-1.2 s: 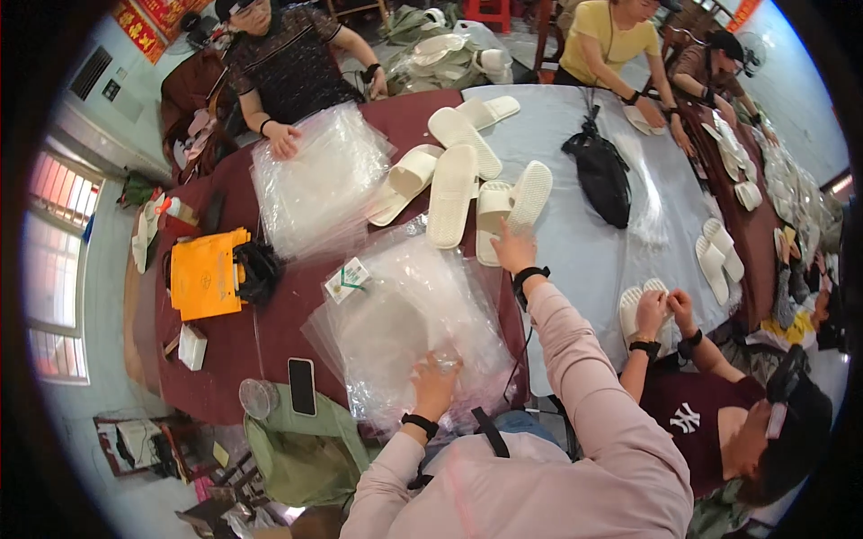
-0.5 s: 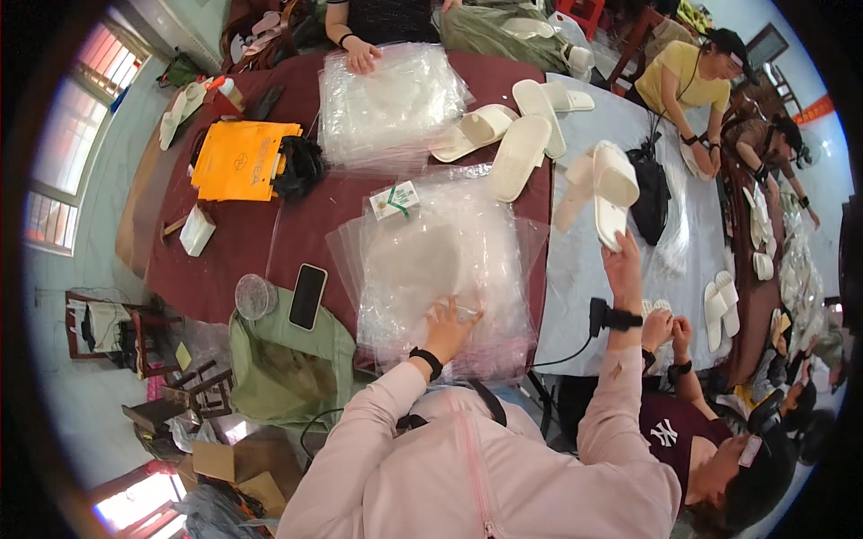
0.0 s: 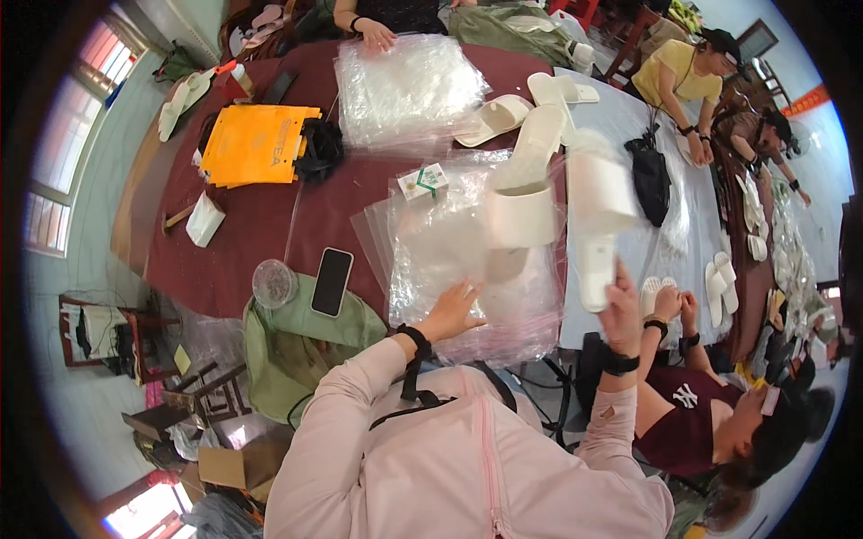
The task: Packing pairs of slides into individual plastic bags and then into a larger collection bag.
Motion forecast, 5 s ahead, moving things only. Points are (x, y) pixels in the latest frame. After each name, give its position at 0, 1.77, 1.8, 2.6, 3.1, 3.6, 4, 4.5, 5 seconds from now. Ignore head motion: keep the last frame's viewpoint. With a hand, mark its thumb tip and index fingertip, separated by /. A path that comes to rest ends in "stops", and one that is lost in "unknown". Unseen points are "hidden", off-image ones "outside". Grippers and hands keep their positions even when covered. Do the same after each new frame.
pair of white slides: (564, 218) (480, 377) (479, 378) (528, 337) (533, 295) (437, 359) (421, 407) (377, 378) (300, 387)
clear plastic bag: (468, 263) (468, 263) (468, 263) (483, 261) (517, 268) (438, 344) (421, 398) (400, 370) (302, 387)
left hand: (480, 319)/(482, 287) (448, 325)/(462, 310) (448, 323)/(462, 308) (483, 319)/(501, 297) (519, 357)/(545, 340) (509, 388)/(517, 375) (418, 402)/(421, 392) (344, 393)/(323, 373) (311, 415)/(310, 414)
right hand: (606, 288)/(602, 250) (498, 384)/(487, 379) (497, 387)/(486, 381) (506, 359)/(510, 350) (506, 331)/(511, 315) (480, 383)/(465, 370) (466, 422)/(452, 373) (411, 384)/(402, 382) (293, 378)/(281, 371)

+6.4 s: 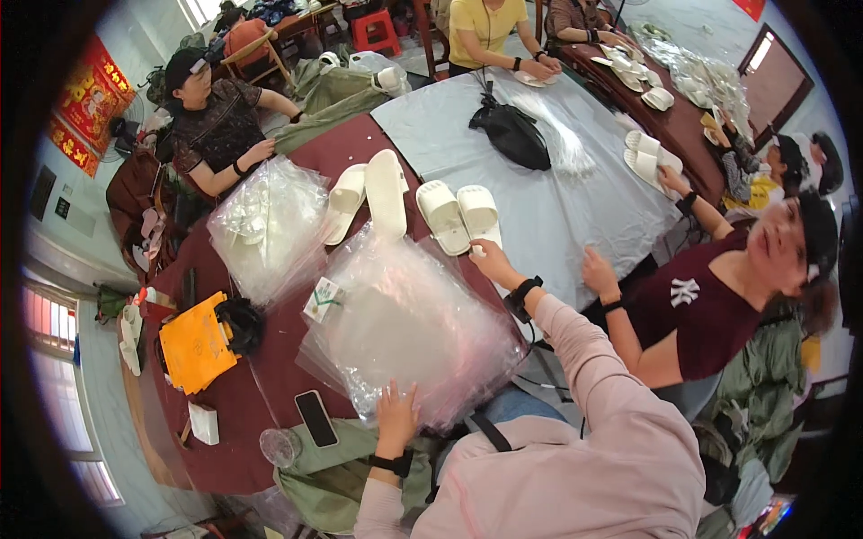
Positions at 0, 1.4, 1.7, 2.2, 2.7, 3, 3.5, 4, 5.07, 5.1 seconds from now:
pair of white slides: (460, 217) (489, 320) (492, 396) (473, 398) (487, 388) (482, 394) (468, 395) (475, 408) (520, 351) (522, 348)
clear plastic bag: (415, 330) (395, 326) (400, 323) (398, 325) (398, 324) (405, 319) (406, 318) (402, 327) (418, 353) (419, 350)
left hand: (417, 409)/(415, 385) (428, 371)/(430, 366) (440, 342)/(438, 346) (425, 344)/(423, 342) (447, 349)/(447, 343) (429, 360)/(431, 342) (411, 352)/(416, 340) (449, 358)/(450, 342) (457, 354)/(463, 326) (460, 356)/(466, 328)
right hand: (470, 255)/(470, 246) (529, 320)/(506, 311) (526, 396)/(504, 390) (493, 409)/(480, 396) (508, 399)/(493, 386) (503, 403)/(488, 392) (495, 400)/(481, 390) (509, 422)/(491, 413) (512, 373)/(515, 368) (515, 371)/(518, 366)

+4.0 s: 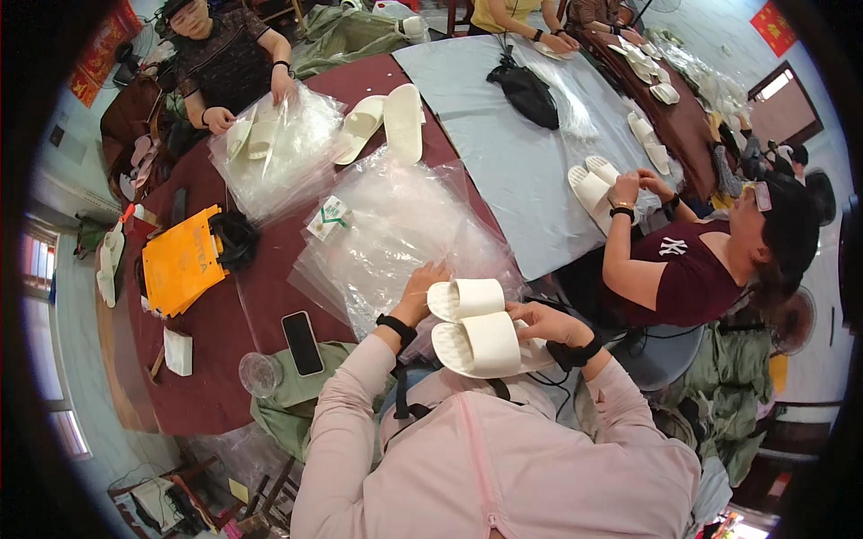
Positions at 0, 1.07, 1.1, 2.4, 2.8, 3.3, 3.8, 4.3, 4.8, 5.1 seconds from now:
pair of white slides: (481, 327) (522, 282) (525, 280) (510, 284) (506, 288) (506, 287) (498, 252) (480, 213) (463, 199) (406, 244)
clear plastic bag: (405, 253) (421, 277) (422, 274) (418, 262) (415, 260) (441, 267) (464, 233) (465, 198) (438, 177) (371, 224)
left hand: (449, 288)/(451, 272) (461, 281)/(470, 254) (463, 283)/(472, 256) (473, 242)/(470, 220) (470, 243)/(468, 226) (483, 257)/(492, 235) (500, 272)/(523, 251) (458, 247)/(469, 219) (466, 270)/(472, 241) (418, 299)/(377, 279)
right hand: (514, 344)/(497, 335) (513, 304)/(516, 299) (516, 302)/(520, 297) (508, 319)/(508, 308) (511, 327)/(506, 315) (503, 315)/(504, 306) (489, 278)/(488, 262) (477, 253)/(477, 241) (470, 239)/(471, 227) (425, 274)/(422, 263)

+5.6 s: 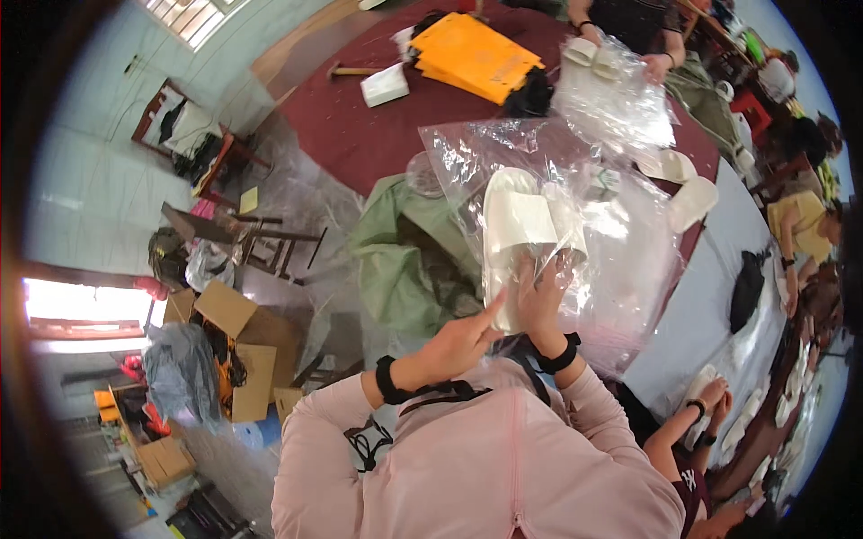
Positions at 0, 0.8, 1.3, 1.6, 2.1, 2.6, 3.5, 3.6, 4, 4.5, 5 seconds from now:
pair of white slides: (529, 236) (427, 316) (421, 260) (418, 262) hidden hidden hidden hidden hidden hidden hidden
pair of white slides: (678, 185) (678, 185) (678, 185) (678, 185) (678, 185) (678, 185) (678, 185) (678, 185) (671, 188) (716, 165) (737, 201)
clear plastic bag: (512, 209) (430, 319) (424, 262) (419, 263) hidden hidden hidden hidden hidden hidden hidden
large green woven sack: (418, 256) (418, 256) (422, 268) (429, 267) (437, 264) (459, 240) stops
left hand: (493, 332)/(497, 282) (401, 286)/(418, 267) (398, 284)/(397, 282) (371, 316)/(382, 314) (398, 287)/(405, 283) (536, 267)/(548, 237) (547, 278)/(549, 234) (547, 279)/(549, 237) (543, 286)/(546, 242) (542, 280)/(542, 236) (542, 273)/(542, 230)
right hand: (516, 275)/(527, 255) (474, 345)/(458, 330) (463, 293)/(459, 287) (441, 306)/(443, 282) (506, 283)/(519, 269) (581, 314)/(590, 304) (635, 271)/(631, 268) (654, 252)/(655, 250) (660, 215)/(656, 221) (703, 185)/(699, 177) (725, 252)/(719, 229)

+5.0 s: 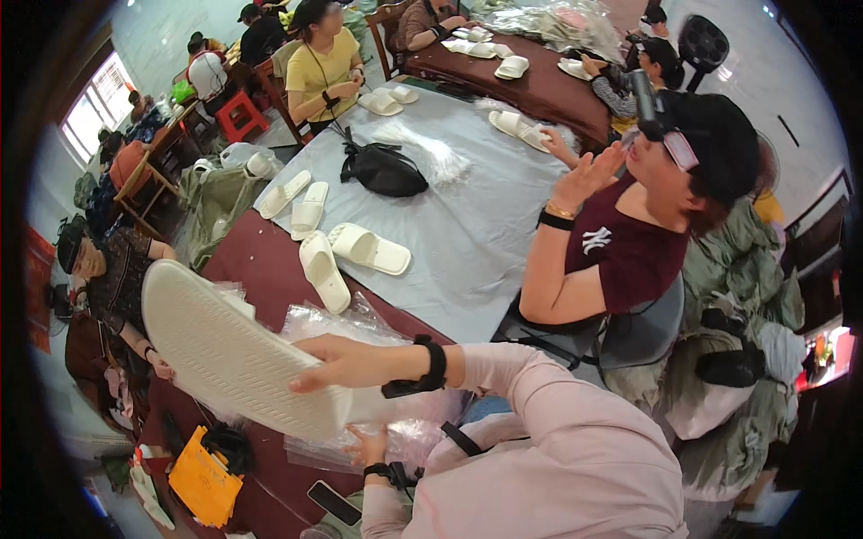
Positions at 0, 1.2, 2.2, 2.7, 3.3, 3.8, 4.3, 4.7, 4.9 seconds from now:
pair of white slides: (243, 353) (350, 392) (345, 386) (393, 429) (428, 434) (424, 390) (414, 385) (408, 384) (400, 387)
clear plastic bag: (364, 391) (364, 391) (364, 391) (364, 391) (347, 378) (344, 387) (342, 394) stops
left hand: (385, 427)/(345, 427) (407, 442)/(384, 429) (406, 447)/(386, 432) (389, 436)/(382, 427) (353, 411)/(354, 405) (357, 410)/(348, 397) (373, 420)/(359, 405) (386, 410)/(371, 392) (387, 408)/(375, 387)
right hand: (296, 389)/(280, 371) (393, 359)/(378, 367) (357, 401)/(345, 394) (403, 423)/(382, 419) (427, 423)/(420, 424) (417, 396)/(414, 393) (414, 392)/(415, 388) (408, 394)/(407, 386) (409, 399)/(406, 394)

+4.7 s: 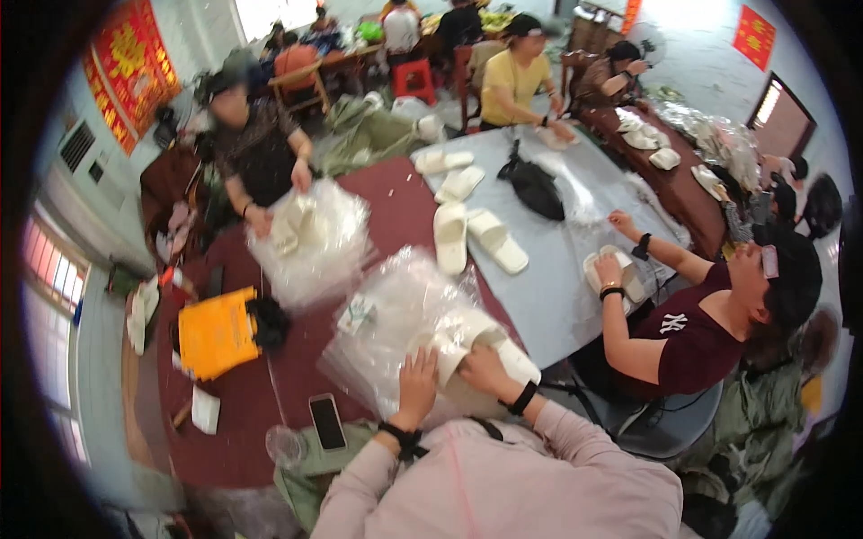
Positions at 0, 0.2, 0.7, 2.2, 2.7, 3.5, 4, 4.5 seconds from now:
pair of white slides: (475, 357) (470, 355) (446, 327) (427, 450) (457, 466) (336, 499) hidden hidden
clear plastic bag: (415, 337) (413, 338) (417, 324) (430, 476) (459, 475) (319, 523) hidden hidden
large green woven sack: (313, 472) (313, 472) (313, 472) (313, 472) (313, 472) (345, 499) (351, 495) (374, 486)
left hand: (437, 373)/(435, 350) (442, 370)/(444, 347) (464, 381)/(469, 355) (450, 456)/(456, 441) (403, 485)/(376, 478) (381, 538)/(385, 532) (372, 537)/(376, 528) (360, 508)/(357, 507)
right hand: (463, 370)/(465, 364) (462, 374)/(461, 369) (450, 352)/(451, 342) (483, 442)/(457, 406) (503, 415)/(489, 414) (346, 500)/(338, 497) (440, 496)/(440, 493) (467, 477)/(465, 469)

